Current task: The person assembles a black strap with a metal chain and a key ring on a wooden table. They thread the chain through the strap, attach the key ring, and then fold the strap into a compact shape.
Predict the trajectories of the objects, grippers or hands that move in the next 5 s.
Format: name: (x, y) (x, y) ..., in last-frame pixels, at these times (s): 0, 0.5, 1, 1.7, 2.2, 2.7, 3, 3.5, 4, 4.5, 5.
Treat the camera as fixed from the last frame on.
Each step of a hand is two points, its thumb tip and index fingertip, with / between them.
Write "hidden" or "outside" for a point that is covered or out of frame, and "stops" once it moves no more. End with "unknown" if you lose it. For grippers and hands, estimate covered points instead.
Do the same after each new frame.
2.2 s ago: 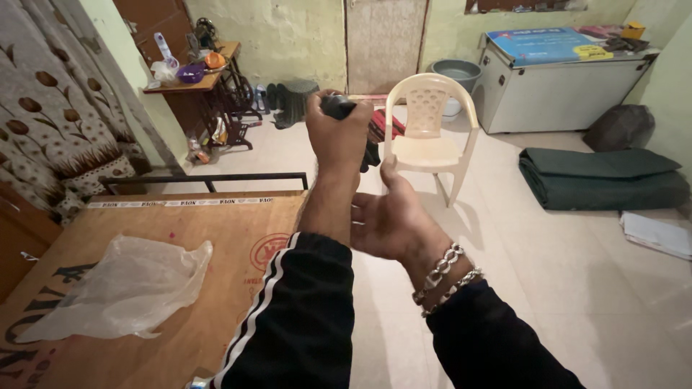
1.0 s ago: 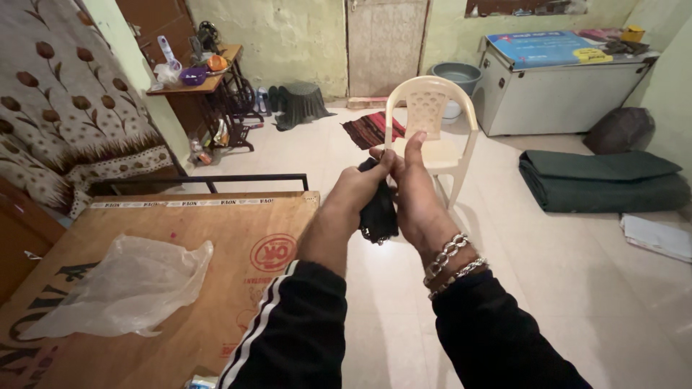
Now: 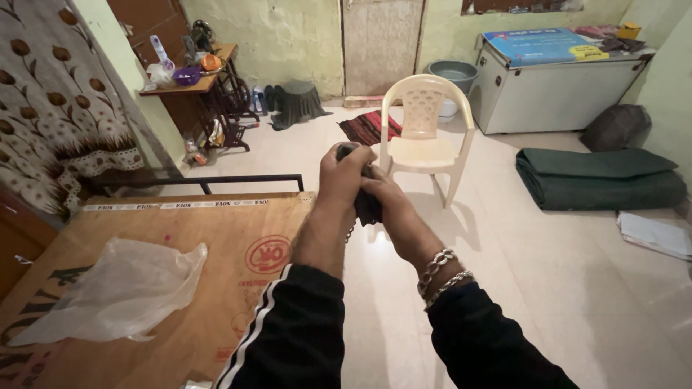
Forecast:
black folded strap with metal chain and key ring: (365, 192) (380, 186) (444, 166) (395, 186) (402, 193) (461, 172) (482, 150) (494, 147) (528, 143) (562, 114) (589, 115)
left hand: (371, 149)/(365, 151) (346, 123)/(393, 165) (377, 194)/(375, 207) (401, 140)/(404, 152) (407, 161)/(410, 168) (453, 136)/(468, 143) (474, 121)/(478, 115) (483, 117)/(496, 122) (516, 115)/(530, 114) (548, 93)/(562, 87) (582, 93)/(602, 102)
right hand: (367, 175)/(348, 167) (368, 177)/(363, 176) (432, 150)/(428, 156) (406, 152)/(382, 161) (441, 151)/(412, 147) (488, 154)/(459, 144) (510, 134)/(482, 121) (527, 133)/(503, 121) (566, 130)/(542, 119) (597, 101)/(572, 91) (629, 98)/(615, 89)

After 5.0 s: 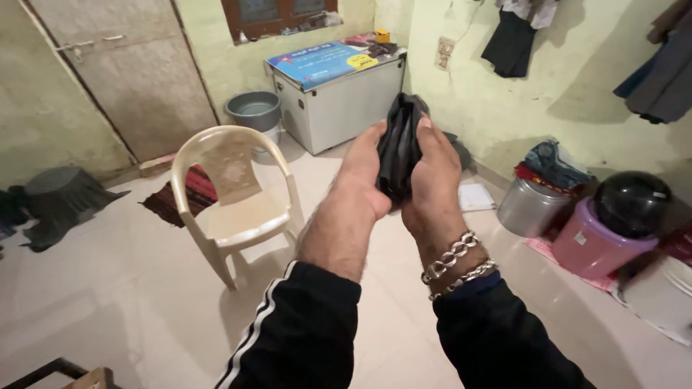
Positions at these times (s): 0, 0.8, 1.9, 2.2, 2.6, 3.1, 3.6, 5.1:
black folded strap with metal chain and key ring: (399, 147) (428, 110) (411, 88) (421, 76) (437, 69) (431, 62) (410, 48) (392, 34)
left hand: (382, 123)/(405, 128) (404, 90)/(419, 89) (398, 75)/(404, 69) (406, 66)/(412, 58) (422, 61)/(423, 53) (416, 55)/(416, 48) (391, 37)/(399, 34) (382, 31)/(381, 20)
right hand: (429, 123)/(412, 112) (458, 99)/(436, 92) (428, 78)/(416, 65) (439, 66)/(424, 61) (454, 60)/(437, 56) (448, 52)/(430, 48) (427, 40)/(410, 36) (403, 24)/(391, 21)

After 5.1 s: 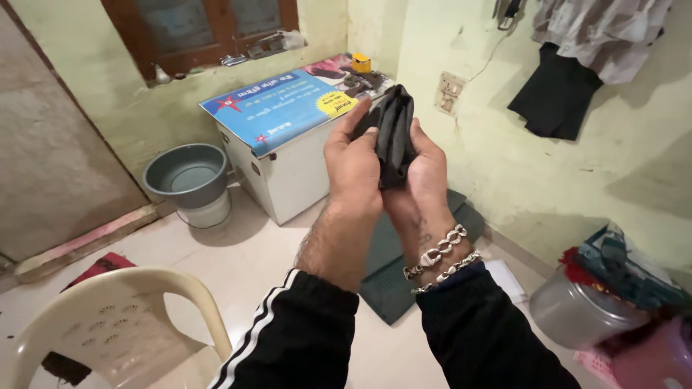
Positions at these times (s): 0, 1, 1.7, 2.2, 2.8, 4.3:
black folded strap with metal chain and key ring: (394, 136) (395, 104) (373, 72) (363, 72) (359, 66) (307, 44)
left hand: (373, 130)/(369, 103) (384, 95)/(378, 81) (354, 58)/(362, 57) (349, 61)/(350, 53) (328, 44)/(330, 45) (301, 43)/(319, 35)
right hand: (419, 119)/(391, 111) (413, 91)/(392, 87) (387, 52)/(367, 52) (372, 55)/(350, 52) (367, 51)/(358, 51) (308, 26)/(309, 2)

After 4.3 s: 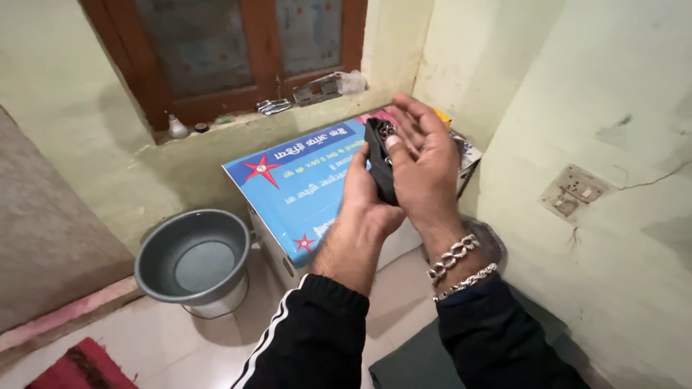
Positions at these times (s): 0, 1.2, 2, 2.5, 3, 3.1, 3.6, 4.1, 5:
black folded strap with metal chain and key ring: (381, 158) (377, 115) (383, 80) (377, 60) (375, 45) (377, 44) (387, 35) (406, 28) (410, 25)
left hand: (367, 144)/(400, 136) (363, 90)/(361, 89) (369, 73)/(370, 69) (367, 56)/(367, 54) (383, 52)/(365, 45) (385, 50)/(367, 44) (391, 42)/(379, 37) (405, 29)/(392, 31) (406, 31)/(406, 31)
right hand: (391, 138)/(399, 98) (394, 106)/(379, 103) (402, 73)/(391, 68) (397, 58)/(387, 51) (398, 52)/(388, 46) (401, 52)/(393, 47) (407, 41)/(396, 37) (419, 31)/(411, 26) (421, 32)/(419, 25)

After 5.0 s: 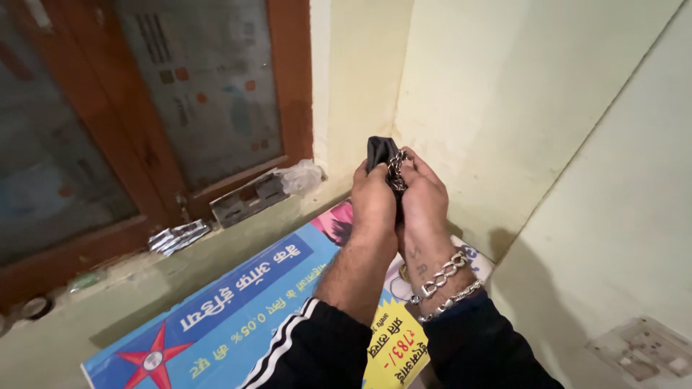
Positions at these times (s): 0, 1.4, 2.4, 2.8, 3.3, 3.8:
black folded strap with metal chain and key ring: (388, 166) (380, 176) (372, 246) (374, 246) (377, 242) (379, 232)
left hand: (381, 166)/(380, 157) (379, 188)/(379, 186) (366, 256)/(365, 245) (369, 257)/(365, 249) (370, 258)/(372, 251) (359, 214)/(355, 208)
right hand: (405, 166)/(401, 148) (386, 174)/(383, 166) (377, 238)/(369, 237) (384, 244)/(376, 235) (391, 236)/(386, 232) (389, 196)/(388, 195)

